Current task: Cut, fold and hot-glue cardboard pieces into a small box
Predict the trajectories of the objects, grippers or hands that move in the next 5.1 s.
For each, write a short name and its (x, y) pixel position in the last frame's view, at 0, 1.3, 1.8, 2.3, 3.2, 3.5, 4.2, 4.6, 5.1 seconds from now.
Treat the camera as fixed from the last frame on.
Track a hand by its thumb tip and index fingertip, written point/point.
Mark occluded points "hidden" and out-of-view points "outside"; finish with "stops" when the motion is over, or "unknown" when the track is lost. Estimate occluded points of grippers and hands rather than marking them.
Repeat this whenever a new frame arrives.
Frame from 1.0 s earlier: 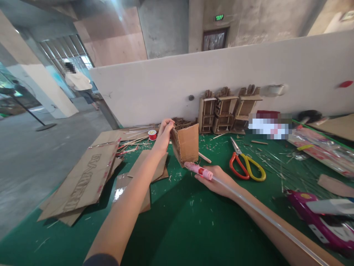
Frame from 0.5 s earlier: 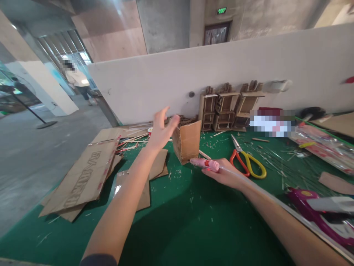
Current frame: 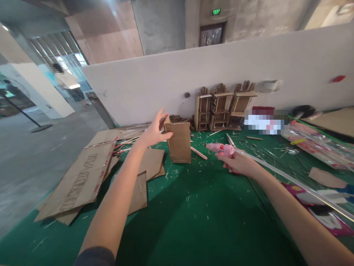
folded cardboard box piece: (179, 141) (172, 134) stops
pink hot glue gun with long glue stick: (223, 150) hidden (210, 138) (210, 138) (213, 138) (213, 137) (213, 137) (210, 138) (208, 138)
left hand: (173, 134)/(167, 108) (174, 142)/(153, 124) (214, 158)/(215, 162) (221, 143)/(224, 150) (218, 148)/(221, 150) (218, 150)/(221, 152) (219, 148)/(221, 151) (216, 145)/(220, 149) (213, 146)/(216, 148)

